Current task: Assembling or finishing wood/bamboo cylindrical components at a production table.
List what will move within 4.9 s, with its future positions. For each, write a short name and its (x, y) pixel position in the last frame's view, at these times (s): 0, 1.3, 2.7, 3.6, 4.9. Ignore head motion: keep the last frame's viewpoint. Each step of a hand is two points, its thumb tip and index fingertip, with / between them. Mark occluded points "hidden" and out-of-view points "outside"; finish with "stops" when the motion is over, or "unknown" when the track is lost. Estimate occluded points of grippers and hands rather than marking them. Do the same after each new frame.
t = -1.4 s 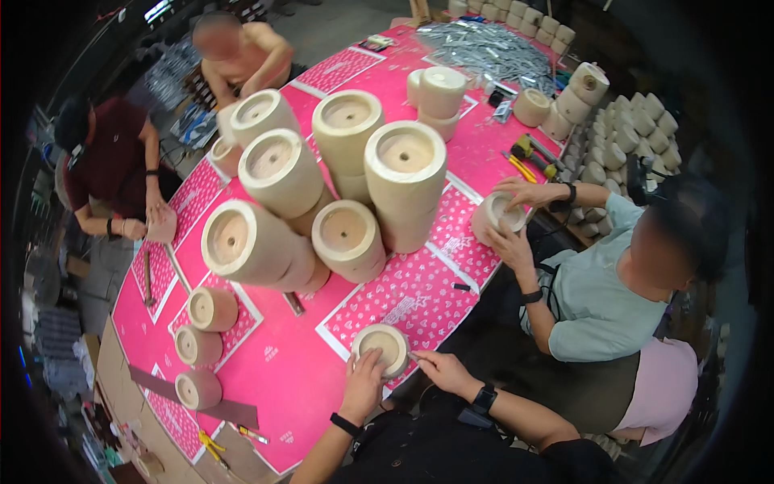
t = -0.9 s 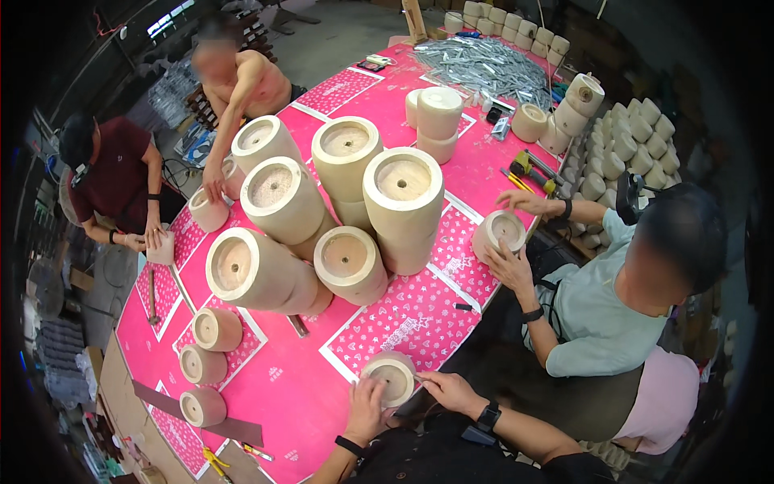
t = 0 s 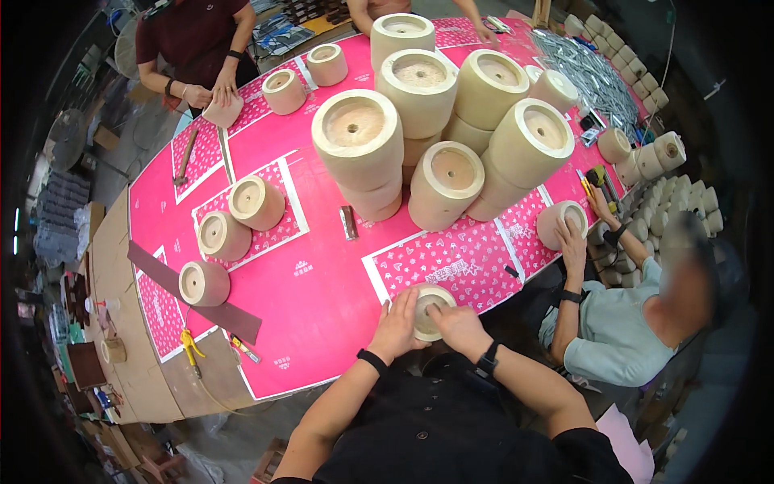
right hand: (439, 321)/(433, 310) (440, 331)/(432, 319) (446, 321)/(446, 311) (447, 321)/(441, 315) (446, 325)/(446, 320)

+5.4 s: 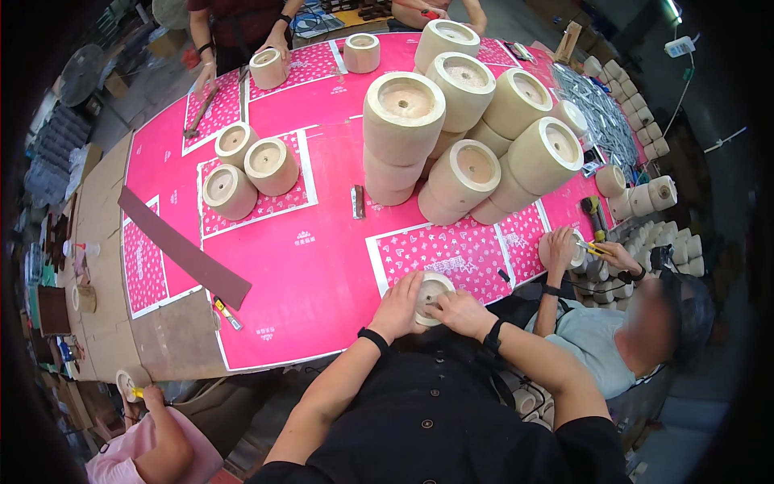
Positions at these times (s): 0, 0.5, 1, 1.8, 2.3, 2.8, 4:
right hand: (440, 315)/(431, 309) (436, 321)/(433, 313) (442, 301)/(442, 296) (439, 307)/(442, 305) (437, 321)/(428, 314) (433, 316)/(433, 309) (454, 293)/(449, 285)

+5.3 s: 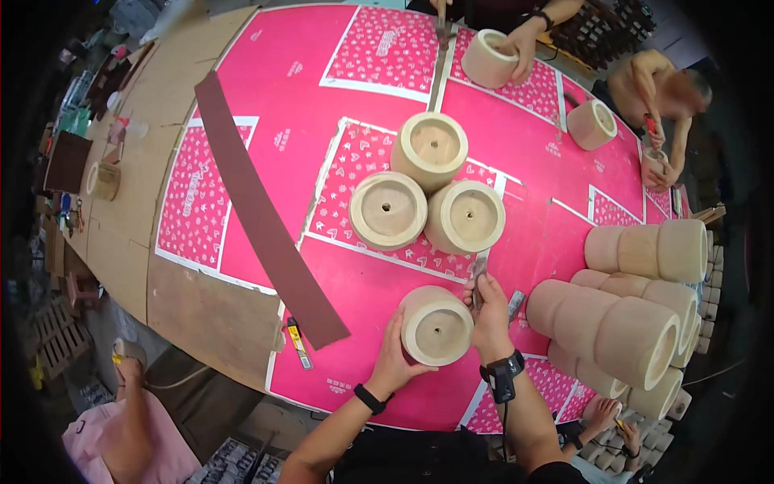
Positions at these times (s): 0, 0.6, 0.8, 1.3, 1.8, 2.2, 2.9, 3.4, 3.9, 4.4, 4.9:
pale wooden cylinder with recessed top: (435, 327) (425, 329) (423, 327) (426, 323) (428, 327) (423, 326) (423, 311) (427, 340) (423, 354) (430, 359) (425, 370)
small folded piece of sandpaper: (479, 271) (464, 275) (459, 271) (459, 266) (468, 267) (456, 263) (465, 388) (488, 380) (431, 387) (426, 379) (422, 371)
left hand: (437, 370)/(400, 311) (428, 374)/(434, 340) (423, 369)/(440, 348) (444, 374)/(452, 341) (444, 374)/(437, 340) (439, 355)/(428, 318) (440, 340)/(437, 315) (417, 352)/(408, 338) (412, 374)/(397, 351) (416, 377)/(395, 363) (415, 398)/(394, 378)
right hand: (481, 275)/(473, 279) (468, 278)/(461, 272) (460, 276)/(456, 266) (462, 272)/(456, 266) (470, 272)/(465, 268) (457, 271)/(454, 263) (463, 390)/(458, 391) (487, 386)/(482, 380) (426, 396)/(413, 385) (403, 378)/(392, 365) (406, 394)/(391, 386)

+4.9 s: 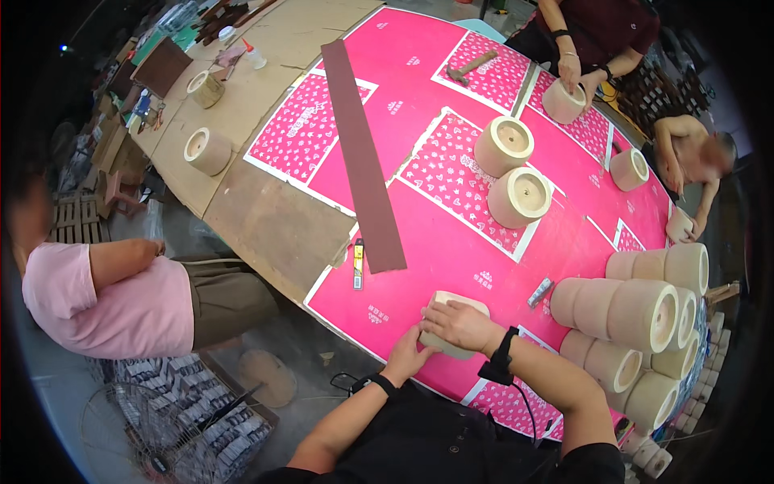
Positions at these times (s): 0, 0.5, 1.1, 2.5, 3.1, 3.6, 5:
pale wooden cylinder with recessed top: (455, 324) (445, 351) (432, 359) (412, 298) (418, 304) (427, 300) (457, 336)
small folded piece of sandpaper: (455, 317) (451, 316) hidden (476, 318) (429, 294) (456, 284) hidden
left hand: (438, 350)/(425, 326) (445, 353)/(427, 334) (420, 361)/(418, 340) (377, 310)/(390, 301) (388, 313)/(396, 307) (401, 305)/(401, 307) (451, 356)/(441, 313)
right hand: (438, 333)/(427, 321) (457, 322)/(448, 312) (450, 330)/(439, 315) (473, 321)/(471, 310) (439, 306)/(432, 292) (457, 292)/(460, 279) (460, 362)/(461, 359)

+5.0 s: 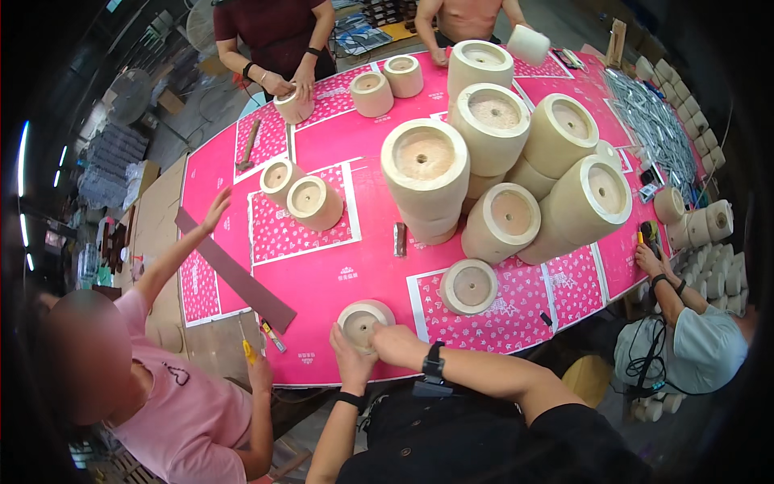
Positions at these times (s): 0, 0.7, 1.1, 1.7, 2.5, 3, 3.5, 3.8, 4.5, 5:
pale wooden cylinder with recessed top: (365, 328) (370, 327) (376, 324) (376, 321) (377, 327) (381, 325) stops
left hand: (378, 345)/(334, 323) (394, 337)/(337, 330) (392, 337)/(344, 326) (393, 338)/(343, 322) (402, 343)/(347, 325) (401, 343)/(348, 327) (407, 347)/(348, 325) (405, 345)/(350, 325) (403, 343)/(350, 323) (408, 345)/(353, 320)
right hand: (376, 346)/(377, 342) (385, 328)/(384, 324) (364, 327)/(364, 321) (367, 329)/(368, 319) (393, 336)/(390, 332) (373, 340)/(369, 334) (379, 332)/(372, 326) (398, 336)/(399, 329) (377, 341)/(375, 335) (383, 340)/(379, 335)

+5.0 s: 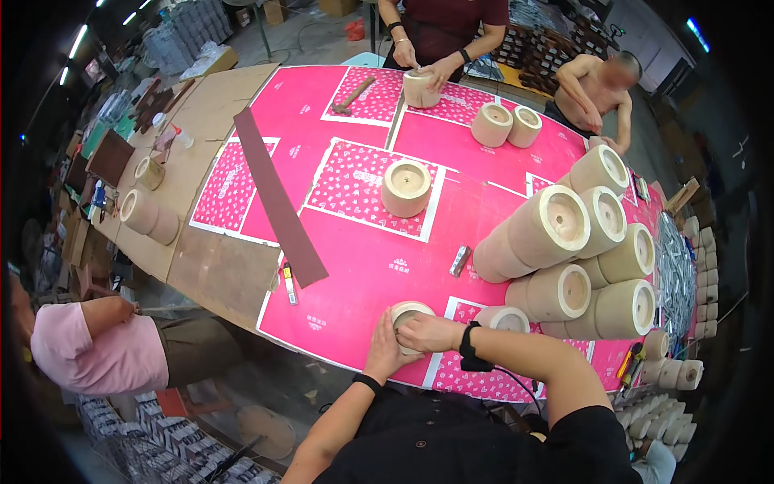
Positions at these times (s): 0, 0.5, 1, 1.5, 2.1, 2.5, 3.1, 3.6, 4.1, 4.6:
right hand: (408, 342)/(406, 336) (419, 342)/(423, 338) (422, 320)/(421, 317) (422, 335)/(411, 326) (423, 352)/(424, 344) (415, 318)/(411, 320) (428, 331)/(429, 325) (419, 323)/(415, 316) (432, 348)/(432, 345) (419, 349)/(422, 350)

